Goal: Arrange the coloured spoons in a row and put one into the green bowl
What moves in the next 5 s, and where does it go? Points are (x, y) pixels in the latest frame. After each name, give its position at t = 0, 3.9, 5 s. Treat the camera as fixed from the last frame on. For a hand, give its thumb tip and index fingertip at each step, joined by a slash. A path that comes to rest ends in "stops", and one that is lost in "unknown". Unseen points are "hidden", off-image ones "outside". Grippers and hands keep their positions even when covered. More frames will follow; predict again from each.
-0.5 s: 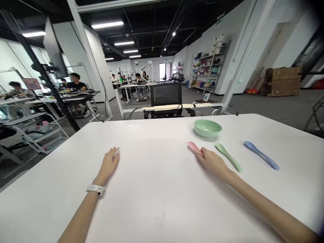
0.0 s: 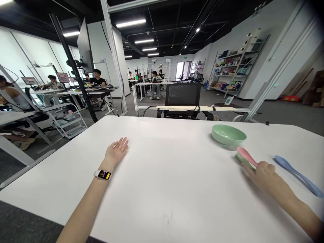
pink spoon: (251, 159) (248, 166) (247, 165)
green spoon: (245, 162) (211, 161) (210, 162)
right hand: (246, 166)/(251, 171) (211, 167)/(207, 163) (243, 159)/(244, 170)

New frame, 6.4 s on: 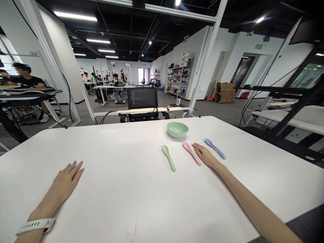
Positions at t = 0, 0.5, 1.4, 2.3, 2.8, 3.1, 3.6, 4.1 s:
blue spoon: (215, 148) (215, 148) (192, 130) (183, 131) (183, 131) (182, 131) (179, 129) (174, 143)
right hand: (196, 149)/(191, 146) (196, 148)/(192, 144) (196, 130)/(194, 131) (201, 140)/(197, 137) (201, 141)/(197, 139) (188, 127)/(185, 127) (183, 128)/(180, 128) (174, 147)/(175, 147)

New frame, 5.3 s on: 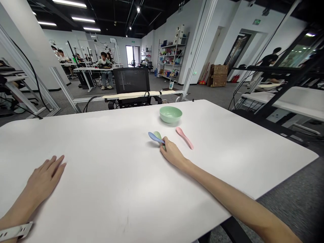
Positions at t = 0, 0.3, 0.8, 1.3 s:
green spoon: (160, 138) (160, 135) (200, 116) (202, 129)
blue spoon: (159, 140) (161, 138) (202, 122) (206, 126)
right hand: (162, 146)/(164, 145) (164, 143)/(164, 142) (203, 127)/(203, 125) (206, 130)/(208, 127)

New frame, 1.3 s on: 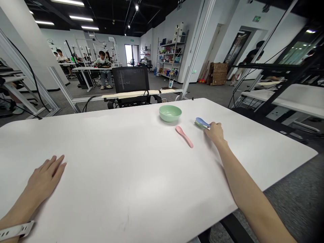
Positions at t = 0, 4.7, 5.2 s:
pink spoon: (184, 136) (203, 127) (206, 129)
green spoon: (202, 128) (185, 135) (185, 135)
blue spoon: (206, 125) (159, 142) (158, 142)
right hand: (206, 128)/(208, 126) (197, 123)/(201, 122) (160, 155)/(154, 140)

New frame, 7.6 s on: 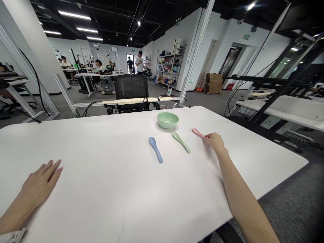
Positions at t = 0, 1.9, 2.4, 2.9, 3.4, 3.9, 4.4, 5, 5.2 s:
blue spoon: (156, 149) (156, 149) (156, 149) (156, 149) (156, 149) (156, 149) (165, 130) (171, 123) (171, 123)
right hand: (201, 138)/(204, 140) (158, 155)/(161, 153) (183, 133)/(178, 130) (182, 136)/(177, 134) (182, 137)/(178, 134) (156, 144)/(158, 141) (165, 133)/(163, 130) (171, 119)/(171, 118) (181, 121)/(178, 118)

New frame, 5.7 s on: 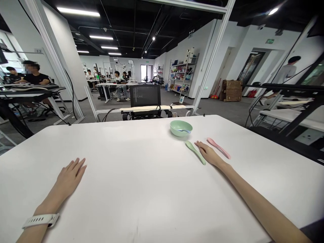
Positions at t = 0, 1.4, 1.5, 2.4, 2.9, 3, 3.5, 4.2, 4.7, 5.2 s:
blue spoon: (184, 131) (192, 128) (194, 134) (199, 148) stops
right hand: (198, 147)/(192, 145) (188, 131)/(191, 134) (192, 138)/(195, 142) (194, 150)/(202, 155) (192, 149)/(202, 155) (192, 148)/(201, 155) (195, 148)/(202, 154) (191, 150)/(198, 153) (190, 150)/(199, 155) (193, 150)/(200, 154)

